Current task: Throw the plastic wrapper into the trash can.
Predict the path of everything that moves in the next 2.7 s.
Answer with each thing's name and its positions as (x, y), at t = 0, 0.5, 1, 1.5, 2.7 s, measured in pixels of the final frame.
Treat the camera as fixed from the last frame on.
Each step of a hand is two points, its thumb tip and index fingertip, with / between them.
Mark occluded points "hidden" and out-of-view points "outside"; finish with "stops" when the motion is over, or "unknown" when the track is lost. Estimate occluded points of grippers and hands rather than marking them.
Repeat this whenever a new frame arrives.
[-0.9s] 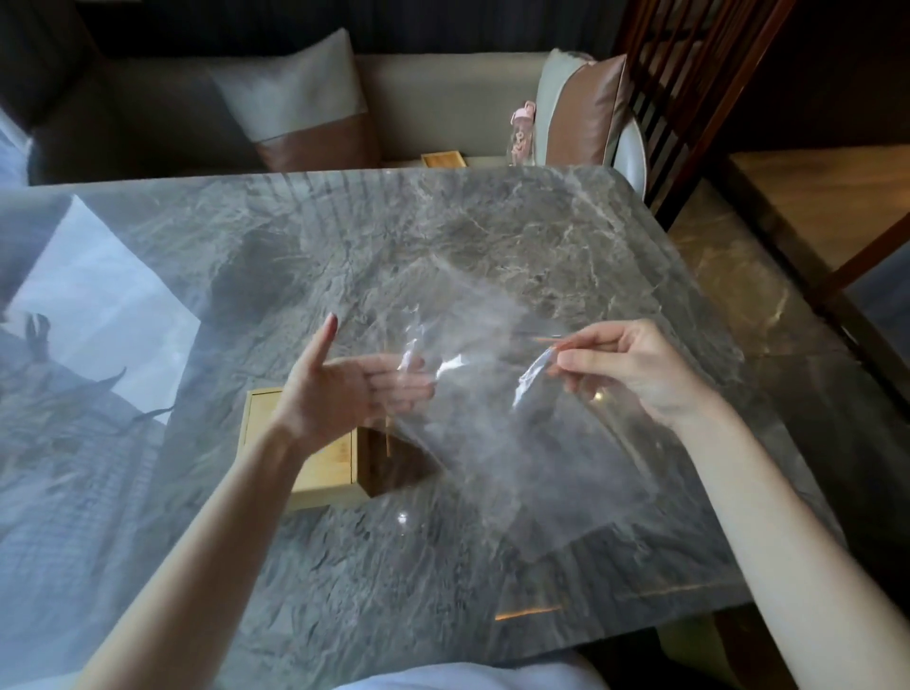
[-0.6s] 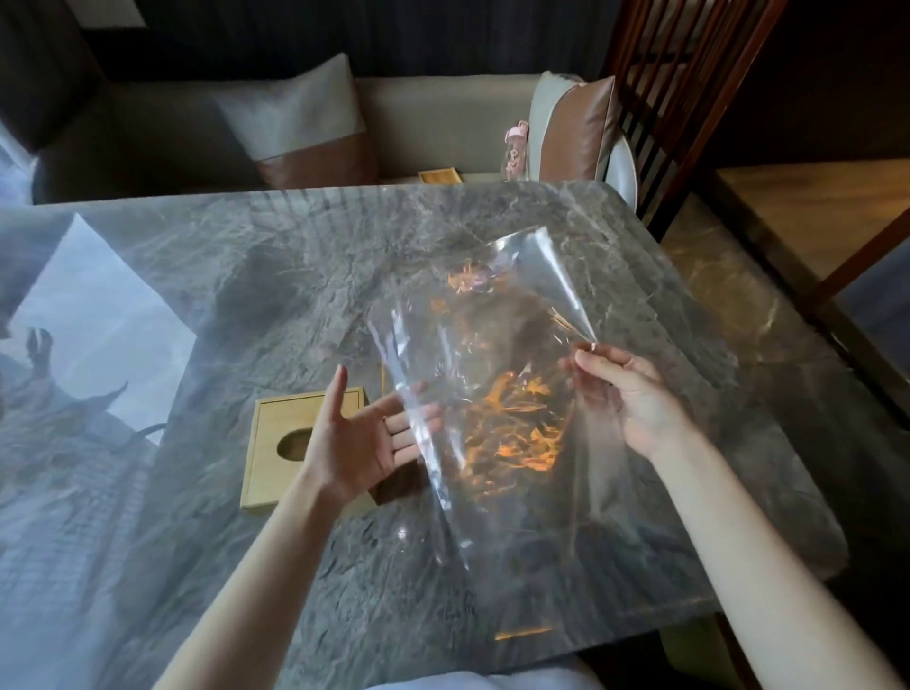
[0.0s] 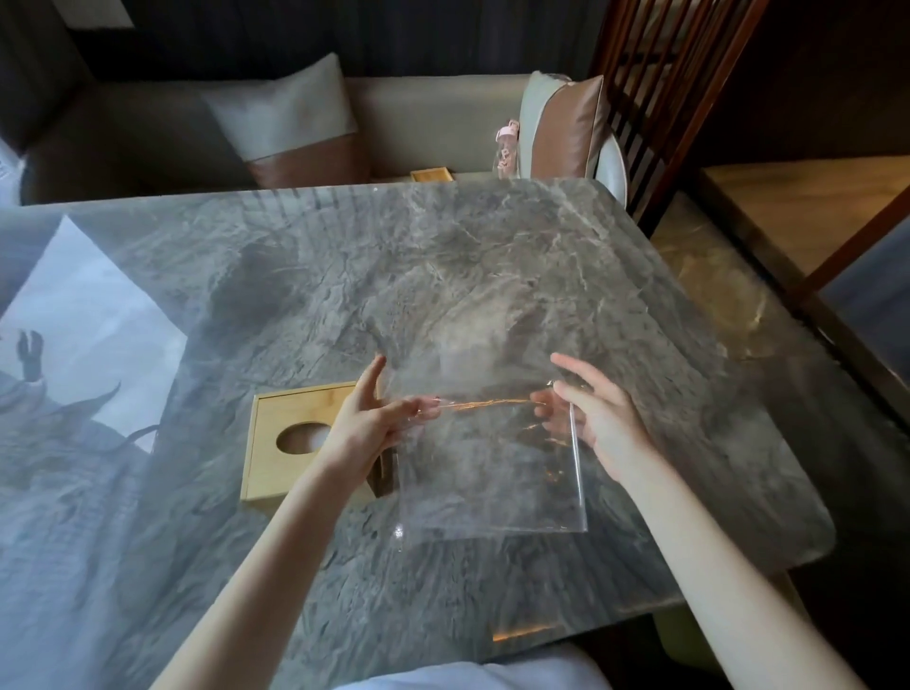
clear plastic wrapper: (488, 434) (497, 422) (680, 439) outside (741, 607)
left hand: (417, 400)/(389, 360) (452, 403)/(448, 397) (614, 406)/(620, 412) (862, 461)/(871, 469) (721, 562)/(715, 563)
right hand: (554, 388)/(546, 357) (572, 415)/(573, 412) (746, 457)/(738, 444) outside (768, 656)/(758, 652)

